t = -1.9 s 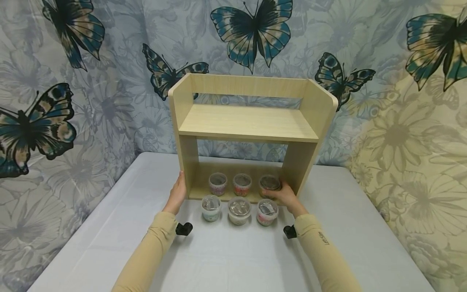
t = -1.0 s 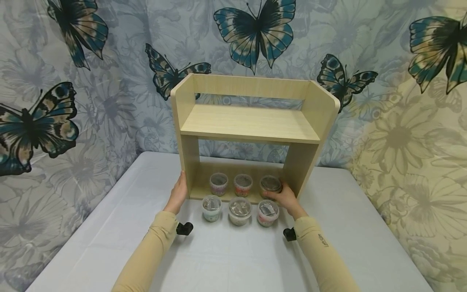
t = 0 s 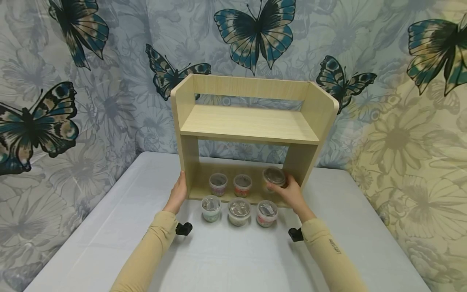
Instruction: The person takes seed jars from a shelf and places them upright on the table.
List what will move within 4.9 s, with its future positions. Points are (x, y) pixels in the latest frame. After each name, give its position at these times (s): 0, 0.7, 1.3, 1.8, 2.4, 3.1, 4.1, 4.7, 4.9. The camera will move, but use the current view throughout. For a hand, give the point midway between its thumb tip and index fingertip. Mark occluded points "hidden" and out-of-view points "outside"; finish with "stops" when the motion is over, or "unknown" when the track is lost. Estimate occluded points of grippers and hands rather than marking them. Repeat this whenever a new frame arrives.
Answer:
wide clear seed jar with foil lid: (274, 179) (250, 184) (229, 203) (217, 220) (210, 231) stops
right hand: (282, 178) (259, 183) (237, 202) (225, 219) (218, 229) stops

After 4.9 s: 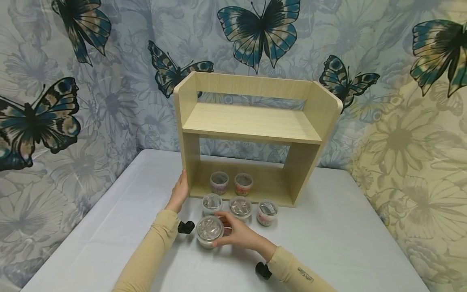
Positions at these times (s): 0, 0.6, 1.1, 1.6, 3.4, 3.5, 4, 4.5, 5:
seed jar with red label: (243, 183) (243, 183) (243, 183) (243, 183) (243, 184) (243, 184) (243, 184) (243, 183) (251, 177)
right hand: (220, 228) (231, 208) (244, 181) (251, 174) (251, 182) (251, 182) (250, 182) (250, 180) (257, 173)

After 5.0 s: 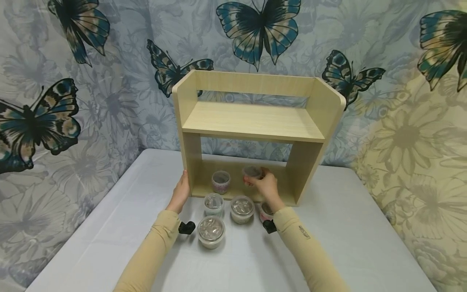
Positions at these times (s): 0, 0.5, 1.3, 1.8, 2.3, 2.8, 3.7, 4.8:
seed jar with red label: (252, 176) (244, 177) (243, 200) (243, 214) (243, 224) (242, 230) stops
right hand: (259, 173) (251, 176) (251, 200) (251, 215) (251, 224) (250, 229) (250, 232) (250, 234)

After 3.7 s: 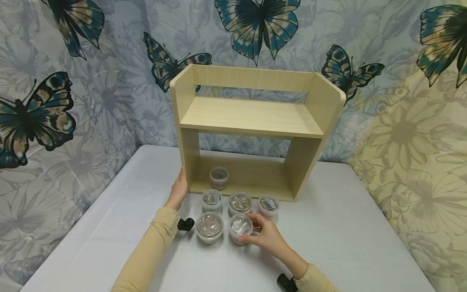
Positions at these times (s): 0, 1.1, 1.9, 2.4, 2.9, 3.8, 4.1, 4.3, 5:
right hand: (249, 228) (249, 230) (251, 230) (250, 216) (248, 189) (240, 169) (238, 166) (234, 169) (226, 175)

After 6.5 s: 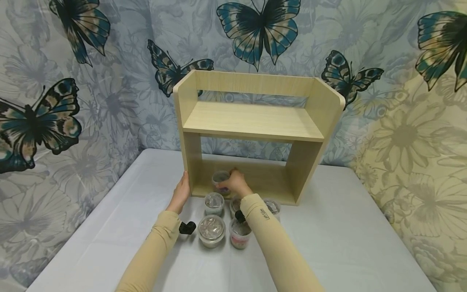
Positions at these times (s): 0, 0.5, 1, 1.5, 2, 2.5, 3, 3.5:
seed jar with purple label: (221, 181) (225, 176) (239, 168) (253, 176) (263, 193) (270, 211) (271, 225) (272, 231)
right hand: (229, 181) (232, 173) (245, 167) (262, 176) (274, 192) (282, 211) (283, 224) (283, 230)

